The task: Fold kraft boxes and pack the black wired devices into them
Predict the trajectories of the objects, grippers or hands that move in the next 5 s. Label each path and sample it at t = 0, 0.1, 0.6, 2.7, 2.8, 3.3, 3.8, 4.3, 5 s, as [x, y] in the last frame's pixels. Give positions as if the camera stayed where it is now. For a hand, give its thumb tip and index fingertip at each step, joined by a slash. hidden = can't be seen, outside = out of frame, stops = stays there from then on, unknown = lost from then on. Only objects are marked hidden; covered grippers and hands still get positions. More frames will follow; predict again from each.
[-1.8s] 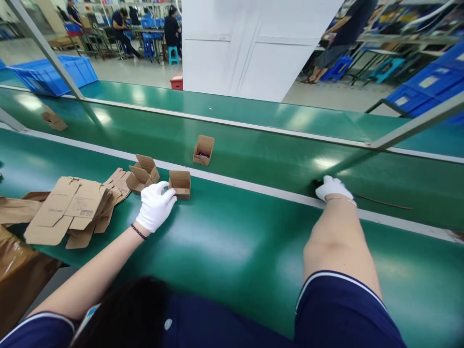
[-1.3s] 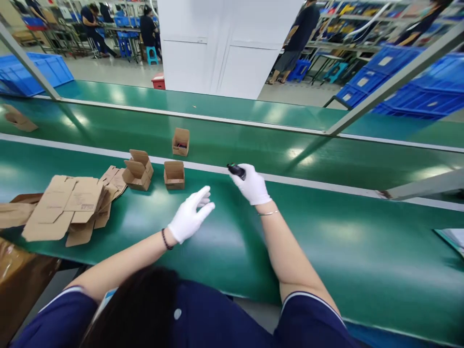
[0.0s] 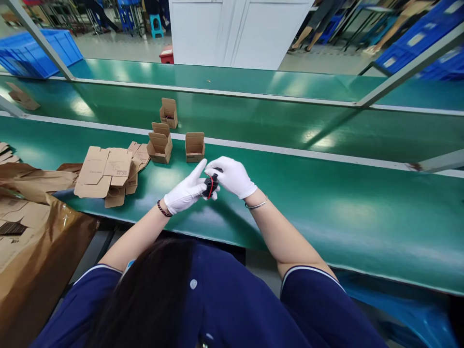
kraft box: [194, 147] [194, 147] [194, 147] [216, 123] [221, 119] [169, 101] stops
kraft box: [103, 170] [103, 170] [103, 170] [108, 168] [113, 166] [124, 151] [198, 173] [196, 167] [198, 165]
black wired device: [210, 186] [203, 176] [199, 174] hidden hidden hidden hidden hidden hidden
left hand: [206, 184]/[206, 161] [204, 180]/[205, 161] [203, 178]/[201, 164] [119, 151]/[96, 145] [116, 151]/[93, 149] [117, 127]/[96, 119] [177, 145]/[185, 153] [189, 143]/[185, 148] [204, 171]/[189, 146]
right hand: [210, 168]/[207, 170] [209, 172]/[207, 173] [209, 184]/[211, 186] [211, 130]/[215, 127] [215, 124]/[219, 120] [197, 114]/[195, 111] [213, 142]/[211, 147] [201, 160]/[201, 155] [216, 161]/[214, 148]

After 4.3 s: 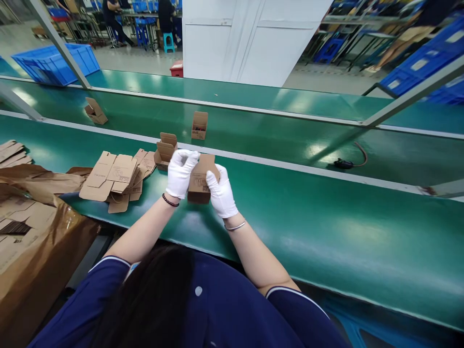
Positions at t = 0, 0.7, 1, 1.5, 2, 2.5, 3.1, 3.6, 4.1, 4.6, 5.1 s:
kraft box: [202, 179] [204, 177] [207, 174] [204, 175] [203, 170] [203, 170] [203, 170] [203, 170] [203, 170] [202, 166] [209, 161]
black wired device: [343, 164] [343, 164] [343, 164] [343, 164] [282, 145] [227, 176] [217, 181] [221, 195] [203, 180] hidden hidden
left hand: [197, 156]/[192, 160] [210, 184]/[196, 158] [204, 180]/[185, 157] [205, 189]/[193, 160] [229, 188]/[229, 173] [220, 181]/[219, 170] [217, 188]/[215, 171] [217, 202]/[223, 177] [213, 192]/[205, 174] [201, 183]/[199, 165] [193, 178]/[187, 160]
right hand: [207, 173]/[207, 167] [222, 174]/[220, 161] [214, 174]/[203, 168] [260, 150]/[255, 150] [273, 155]/[281, 151] [226, 193]/[224, 188] [222, 190]/[218, 187] [219, 183]/[217, 186] [211, 180]/[206, 176] [198, 178]/[201, 176] [206, 170]/[208, 168]

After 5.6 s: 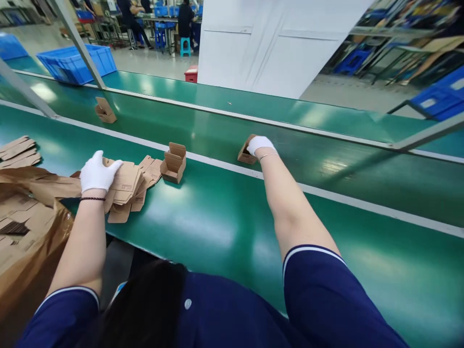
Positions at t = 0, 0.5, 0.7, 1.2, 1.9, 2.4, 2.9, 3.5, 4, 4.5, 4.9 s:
kraft box: [249, 150] [121, 134] stops
kraft box: [118, 180] [187, 194] [204, 212] [206, 217] [209, 208] [208, 198] [208, 189] [196, 160] stops
kraft box: hidden hidden hidden hidden [111, 188] [111, 188] [111, 188] [118, 179] [160, 193] [198, 215] [198, 200]
left hand: [124, 158]/[103, 154] [181, 171]/[176, 157] [190, 182]/[198, 179] [190, 187]/[190, 197] [205, 194]/[206, 193] [216, 213]/[192, 182] [199, 206]/[188, 179] [123, 159]/[114, 155] [154, 169]/[164, 167] [188, 176]/[185, 189] [194, 181]/[194, 179]
right hand: [239, 140]/[243, 135] [199, 194]/[200, 169] [218, 189]/[218, 182] [222, 194]/[215, 188] [217, 201]/[212, 194] [241, 199]/[236, 185] [199, 198]/[196, 191] [181, 175]/[181, 169] [178, 177]/[179, 165] [217, 179]/[211, 177] [205, 189]/[202, 182]

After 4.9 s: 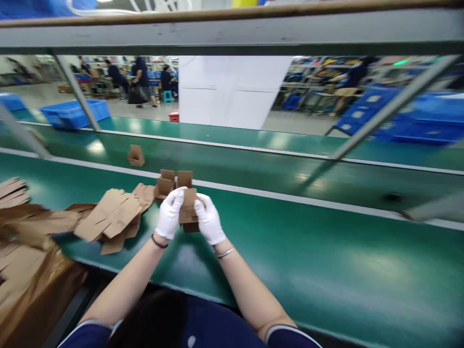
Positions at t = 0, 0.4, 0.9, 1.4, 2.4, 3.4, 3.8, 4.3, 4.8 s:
black wired device: [394, 197] [394, 197] [394, 197] [394, 197] [394, 197] [321, 170] [236, 221] [205, 247] [193, 239]
left hand: [184, 194]/[184, 195] [185, 203]/[187, 199] [205, 218]/[189, 192] [202, 220]/[181, 198] [230, 269]/[237, 252] [246, 238]/[244, 222] [226, 223]/[221, 209] [212, 246]/[213, 222] [196, 237]/[202, 222]
right hand: [193, 201]/[191, 197] [196, 206]/[193, 200] [213, 203]/[209, 195] [202, 211]/[193, 203] [325, 211]/[329, 211] [279, 190]/[276, 196] [224, 237]/[221, 243] [211, 219]/[210, 221] [203, 237]/[205, 238]

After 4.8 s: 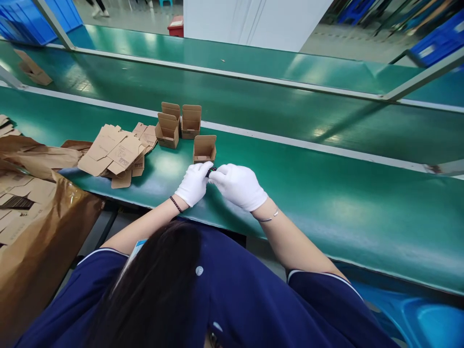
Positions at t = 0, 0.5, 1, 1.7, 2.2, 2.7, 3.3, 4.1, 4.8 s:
kraft box: [204, 150] [204, 150] [201, 150] [204, 146] [231, 132] [248, 97] [126, 89] stops
kraft box: [110, 151] [110, 151] [110, 151] [110, 151] [110, 151] [116, 153] [162, 141] [181, 158] [188, 155]
black wired device: [210, 172] [208, 169] [196, 143] hidden hidden hidden hidden hidden hidden
left hand: [205, 178]/[212, 164] [207, 178]/[211, 162] [206, 164]/[189, 132] [204, 162]/[200, 138] [177, 152]/[169, 130] [121, 131]/[108, 128] [165, 119]/[143, 105] [159, 122]/[168, 141] [183, 137]/[186, 144]
right hand: [212, 177]/[214, 179] [213, 168]/[207, 165] [204, 153]/[202, 142] [205, 158]/[202, 157] [228, 149]/[227, 150] [239, 86]/[248, 93] [177, 136]/[177, 129] [196, 136]/[185, 134] [191, 142]/[190, 145]

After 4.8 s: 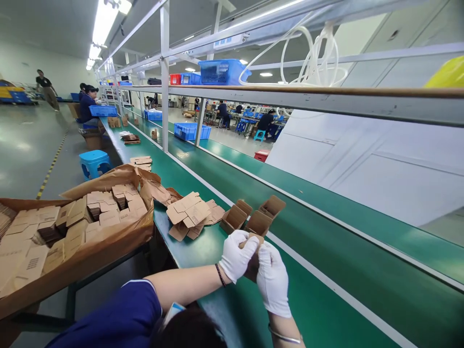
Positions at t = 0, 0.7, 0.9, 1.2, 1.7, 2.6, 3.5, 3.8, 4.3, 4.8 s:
kraft box: [253, 255] [260, 281] [253, 269] [278, 298] [309, 308] [282, 267] stops
black wired device: hidden hidden hidden hidden hidden hidden [324, 286] [273, 253] [288, 299] [264, 264]
left hand: [255, 237]/[253, 243] [267, 275]/[260, 267] [252, 263]/[248, 251] [263, 299]/[262, 278] [285, 315]/[288, 276] [259, 280]/[256, 245] [343, 303]/[327, 280] [283, 255]/[276, 250] [296, 303]/[291, 264] [268, 276]/[272, 260]
right hand: [261, 246]/[255, 246] [278, 268]/[273, 258] [291, 289]/[279, 274] [279, 295]/[261, 269] unknown

